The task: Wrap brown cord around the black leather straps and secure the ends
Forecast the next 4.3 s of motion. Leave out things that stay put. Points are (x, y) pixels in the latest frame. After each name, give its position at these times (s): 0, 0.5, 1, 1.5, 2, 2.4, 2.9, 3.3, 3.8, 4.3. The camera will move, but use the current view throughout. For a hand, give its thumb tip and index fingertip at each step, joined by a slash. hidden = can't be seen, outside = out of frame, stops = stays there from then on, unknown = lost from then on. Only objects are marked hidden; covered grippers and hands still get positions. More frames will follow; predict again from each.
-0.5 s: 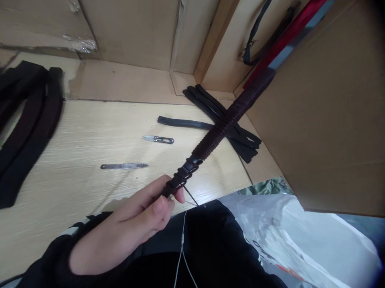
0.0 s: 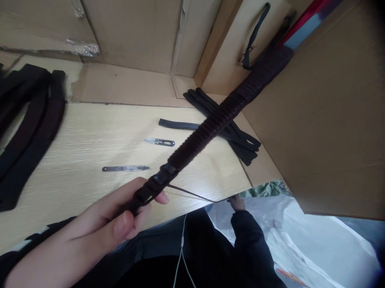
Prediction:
black leather strap with brown wrapping: (191, 145) (176, 138) (159, 138) (135, 141) (121, 130) (143, 137) (167, 145) (158, 129) (103, 124) (121, 137)
brown cord: hidden (163, 205) (148, 221) (123, 178) (114, 178) (124, 176) (135, 172) (137, 169) (127, 186) (106, 179)

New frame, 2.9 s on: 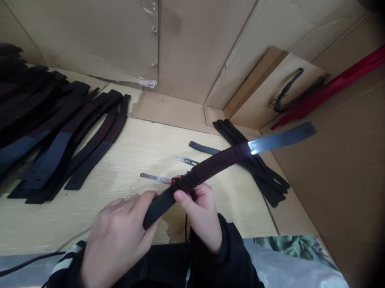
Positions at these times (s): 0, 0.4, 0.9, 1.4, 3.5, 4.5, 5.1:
black leather strap with brown wrapping: (208, 169) (201, 153) (169, 144) (177, 155) (182, 156) (214, 185) (200, 174)
brown cord: (183, 186) (182, 183) (175, 195) (169, 186) (188, 190) (196, 202) (193, 195)
left hand: (151, 206)/(153, 201) (164, 207)/(156, 208) (154, 213)/(162, 200) (159, 207)/(156, 184) (152, 212)/(160, 184) (161, 239)/(171, 208) (153, 226)/(164, 203)
right hand: (172, 189)/(173, 192) (182, 187)/(178, 190) (182, 200)/(179, 205) (157, 205)/(149, 187) (169, 196)/(173, 193) (192, 203)/(191, 192) (188, 198)/(181, 192)

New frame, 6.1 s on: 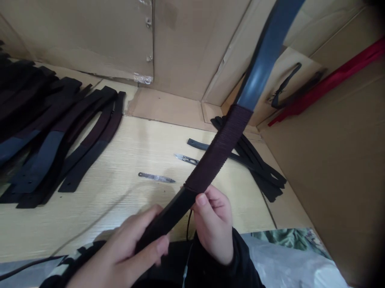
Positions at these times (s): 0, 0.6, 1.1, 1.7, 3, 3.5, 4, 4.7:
black leather strap with brown wrapping: (208, 168) (221, 175) (207, 168) (204, 164) (220, 180) (219, 181) (216, 177) (180, 158)
brown cord: (194, 196) (201, 198) (199, 194) (196, 190) (197, 198) (197, 201) (196, 200) (186, 192)
left hand: (166, 235)/(169, 221) (165, 245)/(171, 219) unknown
right hand: (196, 195)/(186, 193) (197, 204)/(200, 195) (198, 200)/(191, 195) (183, 193)/(182, 189) (188, 201)/(183, 197) (187, 202)/(182, 206) (184, 202)/(182, 207) (191, 197)/(185, 207)

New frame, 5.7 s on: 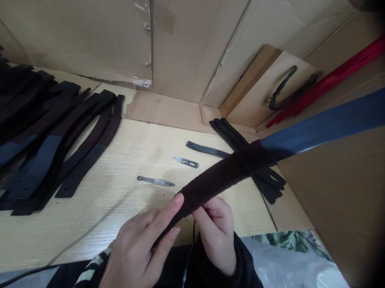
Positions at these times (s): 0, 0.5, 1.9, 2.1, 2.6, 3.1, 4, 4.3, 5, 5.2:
black leather strap with brown wrapping: (212, 182) (211, 186) (182, 191) (182, 193) (177, 196) (180, 193) (195, 186) (200, 185) (193, 183) (191, 179)
brown cord: (194, 208) (194, 208) (177, 227) (176, 227) (174, 226) (181, 224) (194, 219) (193, 222) (192, 216) (188, 216)
left hand: (170, 225)/(182, 195) (163, 221)/(180, 199) (197, 173)/(191, 183) (197, 177)/(194, 185) (189, 184)/(195, 184) (181, 160)/(195, 170) (178, 204)/(182, 222) (178, 210)/(195, 253) (166, 205)/(177, 263) (164, 200)/(173, 263)
right hand: (190, 201)/(180, 208) (188, 199)/(179, 213) (166, 232)/(174, 250) (168, 230)/(179, 253) (167, 228)/(172, 249) (171, 224)/(185, 242) (192, 208)/(191, 227) (192, 208)/(186, 220) (183, 223)/(176, 225) (182, 220)/(175, 226)

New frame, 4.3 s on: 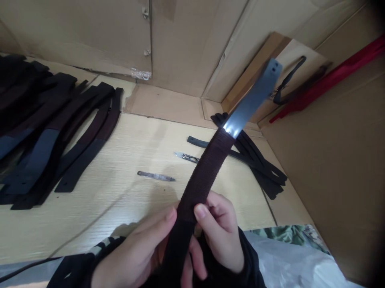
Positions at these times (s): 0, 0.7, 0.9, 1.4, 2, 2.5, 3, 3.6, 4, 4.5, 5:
black leather strap with brown wrapping: (202, 180) (194, 178) (192, 174) (190, 167) (189, 170) (183, 165) (192, 170) (199, 170) (201, 170) (196, 172) (186, 170)
brown cord: (194, 218) (194, 211) (189, 211) (189, 203) (190, 201) (180, 196) (190, 203) (190, 209) (192, 208) (194, 204) (191, 203)
left hand: (178, 206)/(196, 248) (166, 200)/(177, 258) (164, 196)/(174, 258) (175, 199)/(174, 177) (186, 207)/(185, 193) (177, 198)/(173, 180) (175, 215)/(173, 178) (172, 224)/(174, 200) (174, 225)/(180, 200) (175, 220)/(172, 196) (168, 206)/(183, 207)
right hand: (193, 204)/(186, 216) (184, 219)/(177, 220) (182, 215)/(176, 221) (181, 203)/(174, 210) (184, 198)/(177, 207) (182, 197)/(172, 201) (171, 207)/(171, 204) (188, 210)/(185, 205) (187, 211)/(185, 203) (181, 202)/(184, 206) (177, 201)/(177, 205)

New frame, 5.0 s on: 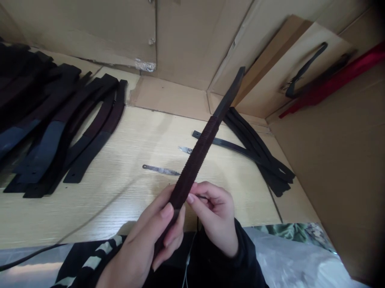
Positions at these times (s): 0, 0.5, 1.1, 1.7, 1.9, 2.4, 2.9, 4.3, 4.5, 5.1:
black leather strap with brown wrapping: (194, 164) (194, 165) (185, 157) (190, 163) (188, 165) (184, 163) (171, 159) (168, 162) (170, 162) (179, 165)
brown cord: (199, 198) (199, 199) (184, 204) (189, 201) (191, 204) (182, 205) (181, 201) (169, 211) (171, 211) (172, 213)
black-handled thread snips: (188, 150) (188, 150) (188, 150) (188, 150) (188, 150) (188, 150) (188, 150) (198, 144) (204, 147) (185, 206)
left hand: (175, 200)/(190, 202) (168, 197)/(175, 242) (161, 187)/(193, 186) (166, 190)/(184, 199) (171, 189)/(184, 199) (169, 191)/(184, 199) (177, 192)/(174, 195) (179, 213)/(172, 216) (181, 215)/(175, 215) (185, 218)/(176, 215)
right hand: (184, 195)/(184, 199) (186, 195)/(187, 205) (183, 207)/(181, 217) (183, 200)/(182, 212) (179, 200)/(181, 214) (175, 203)/(181, 212) (184, 206)/(189, 217) (202, 148)/(199, 148) (207, 149)/(204, 159) (189, 208)/(215, 214)

